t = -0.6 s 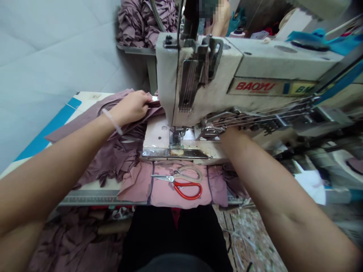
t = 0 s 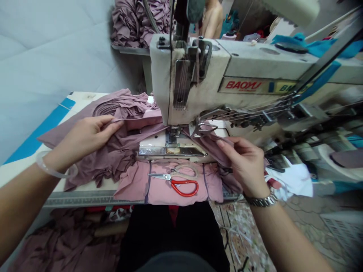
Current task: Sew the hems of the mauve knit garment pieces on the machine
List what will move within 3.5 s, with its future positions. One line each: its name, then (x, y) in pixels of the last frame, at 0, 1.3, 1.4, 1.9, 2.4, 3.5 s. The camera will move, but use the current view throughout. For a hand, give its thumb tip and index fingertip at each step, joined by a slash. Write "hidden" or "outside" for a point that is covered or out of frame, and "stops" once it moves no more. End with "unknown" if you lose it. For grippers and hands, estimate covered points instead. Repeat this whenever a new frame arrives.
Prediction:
mauve knit garment piece: (145, 128) (145, 129) (145, 129) (145, 129) (145, 130) (153, 131)
left hand: (121, 124)/(113, 133) (160, 160)/(171, 149) (163, 160)/(172, 148) (165, 159)/(173, 147) (164, 158)/(173, 146) (168, 157)/(172, 149)
right hand: (220, 143)/(221, 141) (181, 161)/(177, 148) (182, 160)/(177, 147) (180, 160)/(175, 149) (181, 160)/(175, 147) (176, 153)/(172, 147)

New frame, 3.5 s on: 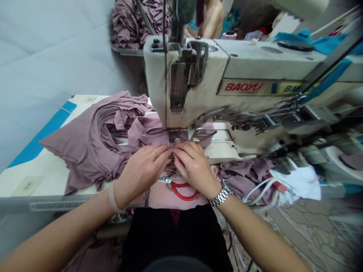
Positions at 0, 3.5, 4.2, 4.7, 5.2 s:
mauve knit garment piece: hidden (135, 133) (144, 127) stops
left hand: (168, 161)/(171, 152) (89, 115)/(98, 117) (161, 164)/(171, 152) (164, 163)/(172, 149) (163, 161)/(172, 147)
right hand: (176, 156)/(172, 151) (221, 153)/(210, 150) (182, 163)/(177, 153) (178, 165)/(173, 154) (176, 162)/(173, 149)

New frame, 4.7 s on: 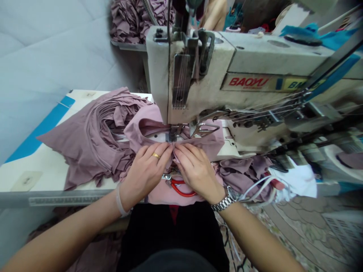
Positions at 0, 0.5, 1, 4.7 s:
mauve knit garment piece: (145, 123) (145, 123) (151, 130) hidden
left hand: (164, 160)/(173, 146) (163, 158)/(172, 144) (166, 159)/(171, 151) (150, 152)/(156, 135)
right hand: (178, 162)/(174, 151) (176, 159)/(174, 145) (178, 157)/(172, 151) (187, 163)/(183, 155)

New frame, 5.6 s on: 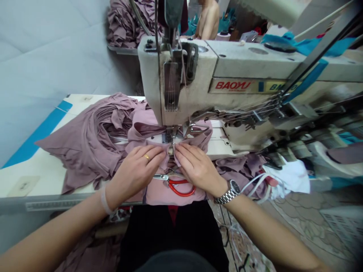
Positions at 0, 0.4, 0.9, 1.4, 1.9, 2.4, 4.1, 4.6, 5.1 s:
mauve knit garment piece: (145, 128) (144, 129) (145, 130) (146, 130) (149, 134) (149, 130) (147, 119) stops
mauve knit garment piece: hidden hidden hidden hidden hidden hidden (113, 105) (147, 98) (127, 108)
left hand: (157, 160)/(167, 151) (160, 161)/(168, 150) (159, 161)/(169, 148) (159, 157)/(168, 144) (162, 159)/(168, 151) (168, 155)/(168, 144) (115, 103)/(109, 105) (145, 86)/(138, 87) (99, 111)/(93, 111)
right hand: (181, 162)/(173, 153) (176, 161)/(168, 151) (175, 162)/(169, 152) (172, 156)/(169, 144) (175, 156)/(170, 150) (174, 149)/(168, 142) (188, 129)/(189, 132) unknown

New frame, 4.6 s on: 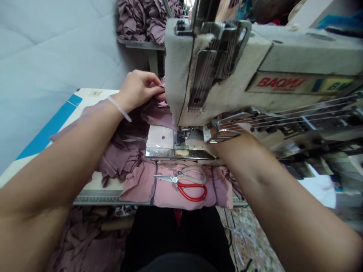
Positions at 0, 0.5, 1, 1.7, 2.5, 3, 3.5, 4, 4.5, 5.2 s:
mauve knit garment piece: (158, 95) (137, 105) (156, 119) (156, 121) (159, 120) (156, 122) stops
left hand: (157, 81)/(149, 83) (109, 107)/(102, 107) (143, 134)/(138, 132) (163, 157)/(175, 150) (164, 139)/(159, 139) (168, 163)/(178, 149) (173, 162)/(181, 148) (172, 161)/(181, 147) (171, 160)/(181, 147) (172, 160)/(179, 150)

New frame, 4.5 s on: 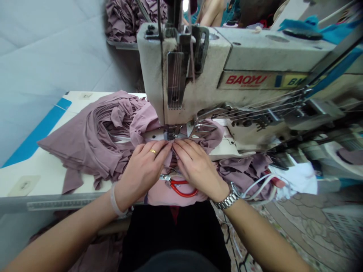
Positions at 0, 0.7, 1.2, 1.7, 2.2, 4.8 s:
left hand: (161, 158)/(171, 144) (162, 158)/(170, 148) (169, 157)/(169, 145) (170, 157)/(169, 143) (170, 156)/(170, 143) (99, 120)/(105, 112)
right hand: (180, 157)/(173, 144) (176, 154)/(172, 147) (175, 151)/(170, 145) (175, 148)/(171, 143) (177, 150)/(171, 142) (204, 126)/(208, 122)

